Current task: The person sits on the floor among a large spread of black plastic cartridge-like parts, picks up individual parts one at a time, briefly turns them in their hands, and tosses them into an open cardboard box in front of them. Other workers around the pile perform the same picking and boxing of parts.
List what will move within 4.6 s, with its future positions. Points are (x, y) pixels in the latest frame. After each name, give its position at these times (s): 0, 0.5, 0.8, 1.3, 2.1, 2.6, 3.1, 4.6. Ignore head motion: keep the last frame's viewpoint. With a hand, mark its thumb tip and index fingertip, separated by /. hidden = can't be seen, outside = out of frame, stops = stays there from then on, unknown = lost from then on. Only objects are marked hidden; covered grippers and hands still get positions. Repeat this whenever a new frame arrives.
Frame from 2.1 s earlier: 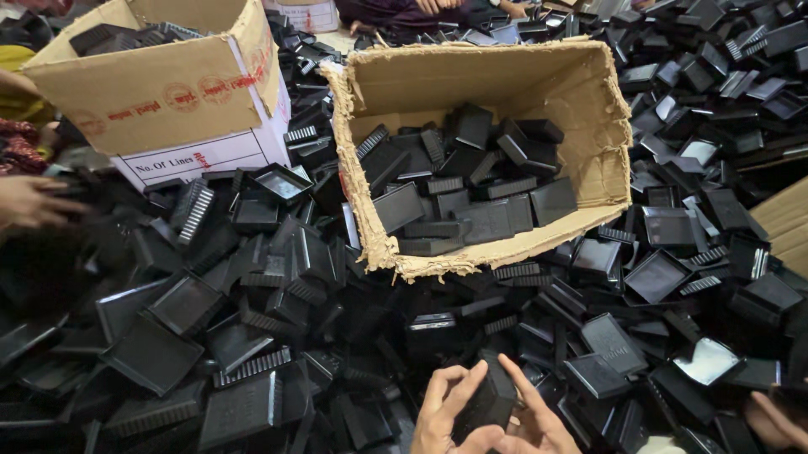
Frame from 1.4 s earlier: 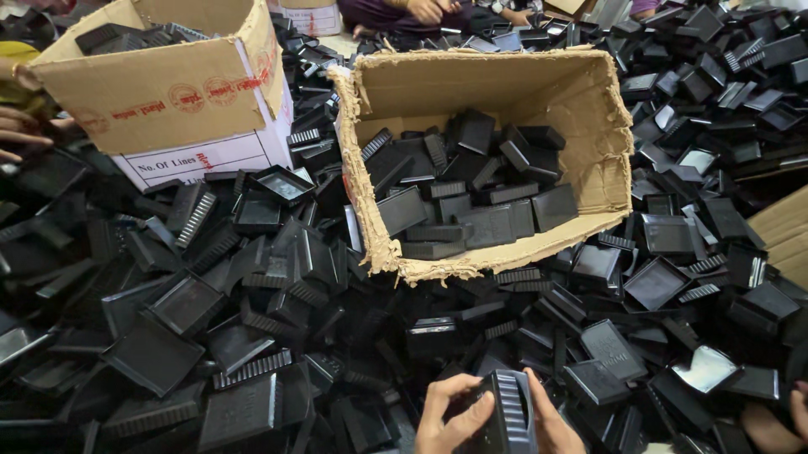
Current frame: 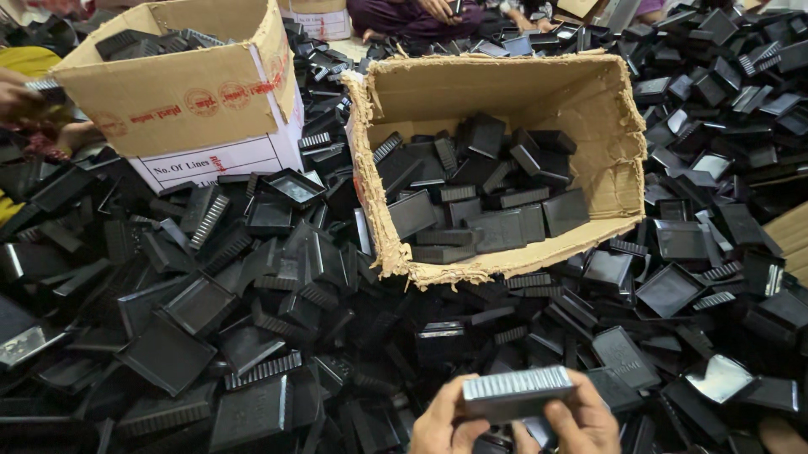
black plastic case: (515, 392) (438, 197) (429, 211) stops
black plastic case: hidden hidden hidden (477, 413) (499, 387) (499, 173) hidden hidden
left hand: (483, 416)/(466, 372) (402, 388)/(387, 367) (407, 376)/(399, 363) (484, 443)/(455, 365) (491, 426)/(475, 378) (462, 408)/(448, 373) (467, 421)/(443, 350) (466, 405)/(428, 350)
right hand: (546, 399)/(541, 366) (576, 248)/(592, 232) (551, 315)/(561, 300) outside/(487, 379) (525, 399)/(523, 358) (569, 257)/(587, 222) (510, 400)/(519, 367) (538, 371)/(552, 358)

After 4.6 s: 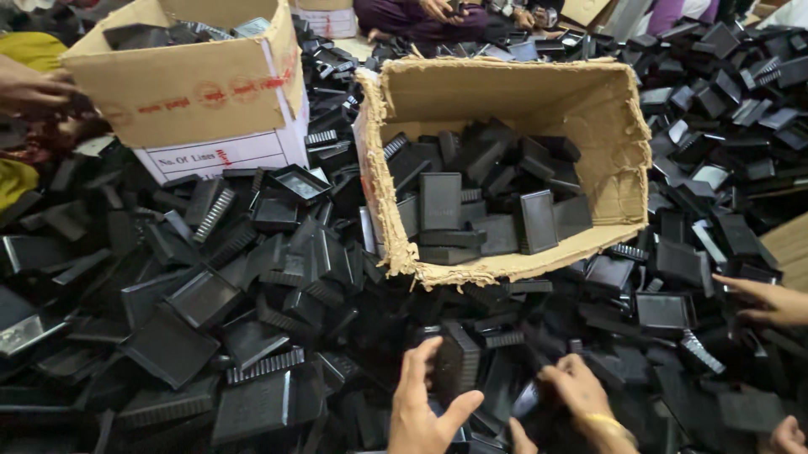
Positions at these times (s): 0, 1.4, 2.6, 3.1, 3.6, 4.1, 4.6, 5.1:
black plastic case: (454, 363) (507, 405) (533, 286) (423, 144) hidden hidden hidden hidden
black plastic case: hidden hidden hidden hidden (437, 382) (429, 368) (434, 345) (493, 394)
left hand: (478, 398)/(439, 342) (488, 443)/(478, 384) (463, 395)/(450, 362) (443, 453)/(447, 394) (455, 392)/(419, 358) (418, 366)/(407, 354) (429, 368)/(419, 355) (501, 436)/(475, 371)
right hand: (543, 369)/(557, 356) (535, 424)/(530, 375) (563, 319)/(577, 280) (466, 394)/(493, 383) (500, 403)/(519, 374) (512, 419)/(500, 369) (542, 375)/(549, 357) (527, 388)/(522, 351)

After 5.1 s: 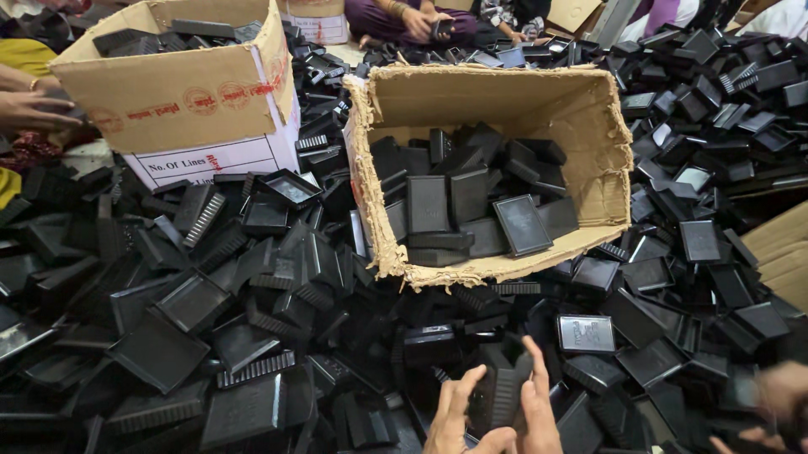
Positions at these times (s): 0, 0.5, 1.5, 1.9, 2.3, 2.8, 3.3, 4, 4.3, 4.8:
black plastic case: (500, 391) (497, 395) (478, 148) (478, 148) (478, 148) (478, 148) (478, 148) hidden hidden hidden
black plastic case: hidden hidden hidden hidden (467, 409) (474, 401) (493, 413) (449, 185) (397, 156) (397, 156)
left hand: (508, 436)/(479, 368) (509, 437)/(494, 377) (505, 426)/(497, 417) (457, 434)/(449, 364) (463, 424)/(438, 389) (477, 435)/(447, 376) outside/(481, 395) (472, 429)/(461, 389) (495, 425)/(502, 411) (455, 432)/(440, 398)
right hand: (535, 385)/(527, 347) (515, 403)/(527, 352) (533, 349)/(540, 330) (539, 351)/(539, 332) (532, 394)/(505, 382) (541, 399)/(531, 352) (517, 409)/(524, 349) (563, 280)/(610, 210) (549, 327)/(535, 310) (493, 336)/(520, 314)

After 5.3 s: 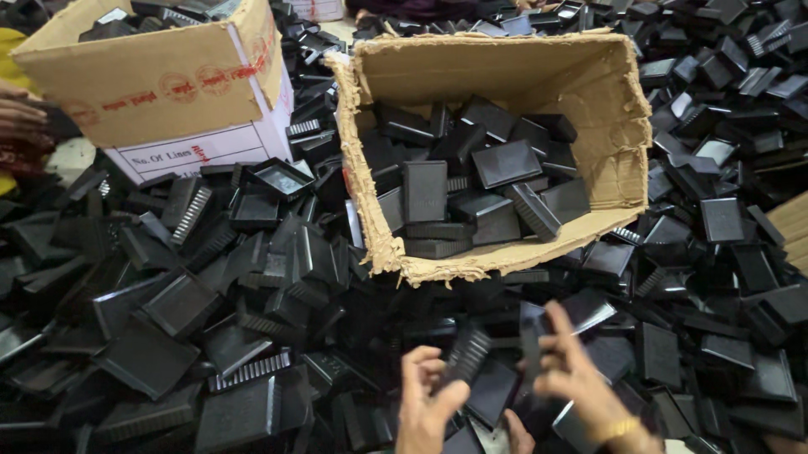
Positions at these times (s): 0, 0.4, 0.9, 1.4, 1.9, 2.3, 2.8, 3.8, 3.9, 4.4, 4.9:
black plastic case: (463, 359) (487, 390) (488, 380) (414, 133) (400, 124) stops
black plastic case: hidden hidden hidden hidden hidden hidden hidden (468, 399) (464, 398) (480, 424) (494, 417)
left hand: (462, 393)/(435, 357) (491, 443)/(468, 380) (490, 425)/(467, 379) (505, 427)/(506, 404) (522, 441)/(506, 423) (524, 430)/(512, 412) (508, 449)/(511, 435) (463, 427)/(440, 389) (460, 427)/(433, 388) (459, 442)/(475, 392) (484, 438)/(473, 396)
right hand: (544, 383)/(553, 311) (505, 439)/(507, 359) (522, 404)/(519, 347) (570, 241)/(561, 211) (568, 340)/(536, 303) (519, 339)/(504, 312) (513, 357)/(515, 327) (528, 395)/(518, 383) (526, 407)/(520, 391) (519, 435)/(537, 375) (534, 402)/(528, 365)

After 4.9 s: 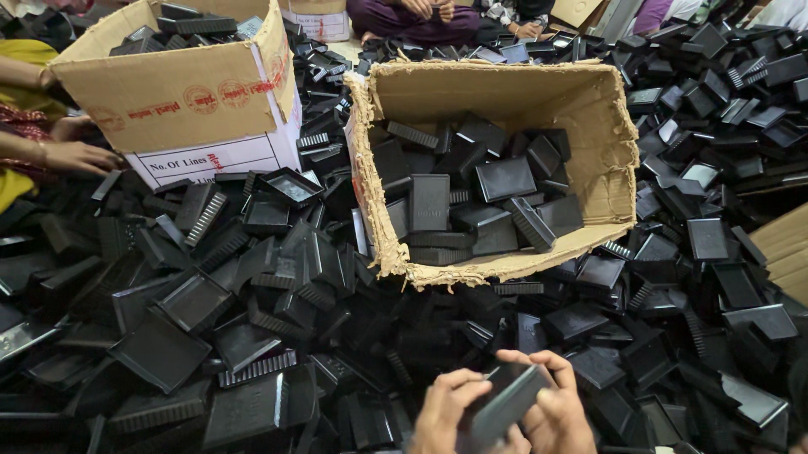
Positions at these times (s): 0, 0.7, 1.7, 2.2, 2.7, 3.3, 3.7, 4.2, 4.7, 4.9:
black plastic case: (505, 404) (456, 135) (437, 142) (437, 142) (437, 142) (437, 142) (437, 142) hidden hidden hidden
black plastic case: hidden hidden (483, 401) (475, 399) (478, 402) (478, 288) (393, 136) (428, 149) stops
black plastic case: hidden hidden hidden hidden hidden hidden (452, 403) (474, 402) (454, 388) (439, 379)
left hand: (497, 423)/(486, 383) (509, 427)/(507, 414) (474, 430)/(453, 385) (470, 440)/(450, 389) (478, 447)/(460, 390) (441, 388)/(426, 357) (443, 385)/(444, 383) (484, 434)/(472, 366) (477, 422)/(441, 348) (469, 407)/(429, 339)
right hand: (543, 392)/(535, 359) (515, 334)/(507, 320) (521, 436)/(515, 366) (519, 433)/(518, 359) (516, 432)/(516, 362) (524, 324)/(524, 275) (471, 424)/(482, 399) (493, 391)/(482, 393) (486, 408)/(489, 393) (491, 393)/(496, 373)

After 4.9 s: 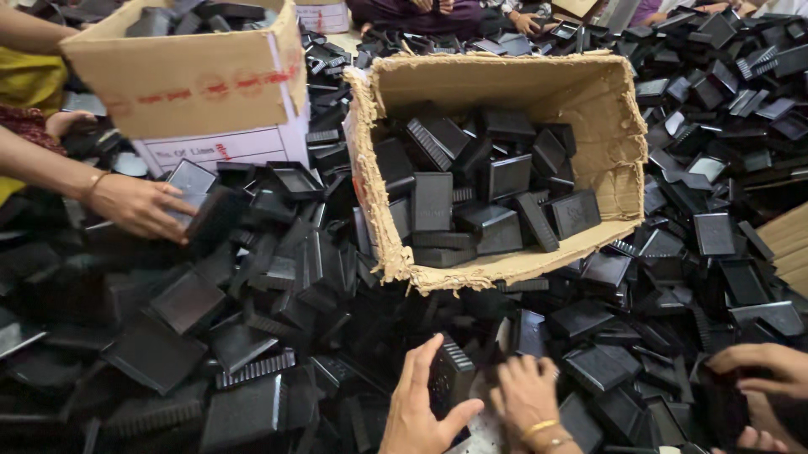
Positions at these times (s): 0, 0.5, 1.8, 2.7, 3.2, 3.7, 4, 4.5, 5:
black plastic case: (449, 376) (506, 405) (501, 394) (489, 202) stops
black plastic case: hidden hidden hidden (459, 412) (466, 397) (464, 395) (466, 393) (461, 384) (493, 410)
left hand: (479, 403)/(437, 334) (503, 426)/(489, 375) (488, 419)/(476, 390) (460, 404)/(458, 389) (481, 438)/(460, 374) (482, 424)/(454, 368) (486, 422)/(456, 366) (481, 413)/(450, 360) (514, 447)/(485, 383)
right hand: (497, 389)/(502, 368) (534, 380)/(528, 369) (549, 380)/(512, 367) (524, 405)/(511, 383) (505, 384)/(498, 361) (565, 393)/(565, 344) (558, 365)/(550, 328) (556, 335)/(553, 311) (523, 408)/(504, 370)

